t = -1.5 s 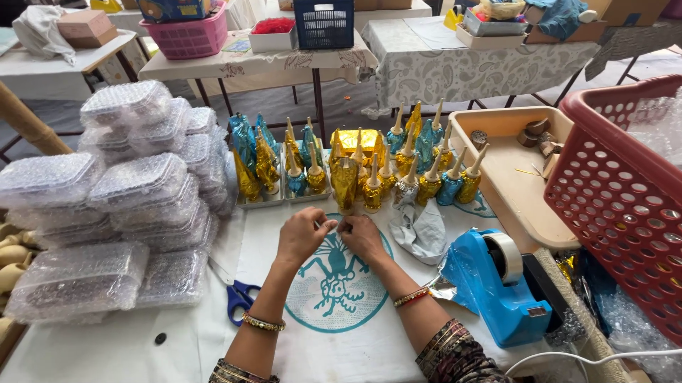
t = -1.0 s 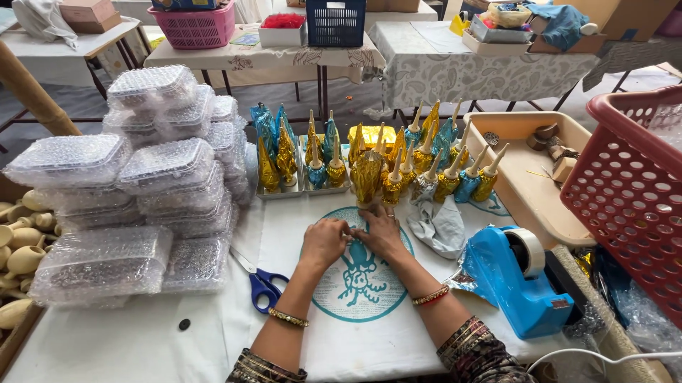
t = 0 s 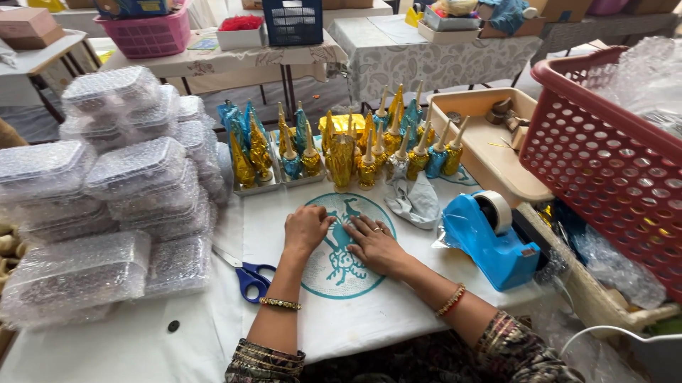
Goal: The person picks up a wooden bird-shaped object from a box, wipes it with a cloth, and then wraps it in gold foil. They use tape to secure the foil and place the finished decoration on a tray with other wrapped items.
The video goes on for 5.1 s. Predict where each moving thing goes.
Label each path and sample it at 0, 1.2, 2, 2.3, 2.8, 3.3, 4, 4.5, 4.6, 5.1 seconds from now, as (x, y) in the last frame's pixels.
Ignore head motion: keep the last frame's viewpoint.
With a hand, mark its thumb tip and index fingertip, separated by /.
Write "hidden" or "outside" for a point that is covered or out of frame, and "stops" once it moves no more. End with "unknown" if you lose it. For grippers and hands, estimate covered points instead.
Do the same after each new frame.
small clear bubble wrap scrap: (554, 266) (554, 266) (554, 266) (554, 266) (551, 268) (589, 239) hidden hidden hidden hidden
right hand: (348, 245)/(345, 223) (387, 289)/(384, 269) (395, 292)/(392, 273) (484, 256)/(482, 253) (560, 237)/(564, 223) (596, 232)/(590, 221) (567, 267)/(578, 255) (588, 260)/(580, 251) (578, 264)/(576, 246) (542, 263)/(571, 217)

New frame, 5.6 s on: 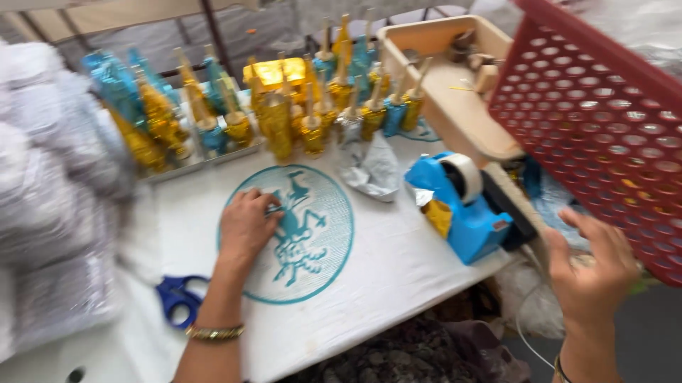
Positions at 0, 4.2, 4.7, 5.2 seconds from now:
left hand: (282, 215)/(278, 206) outside outside outside

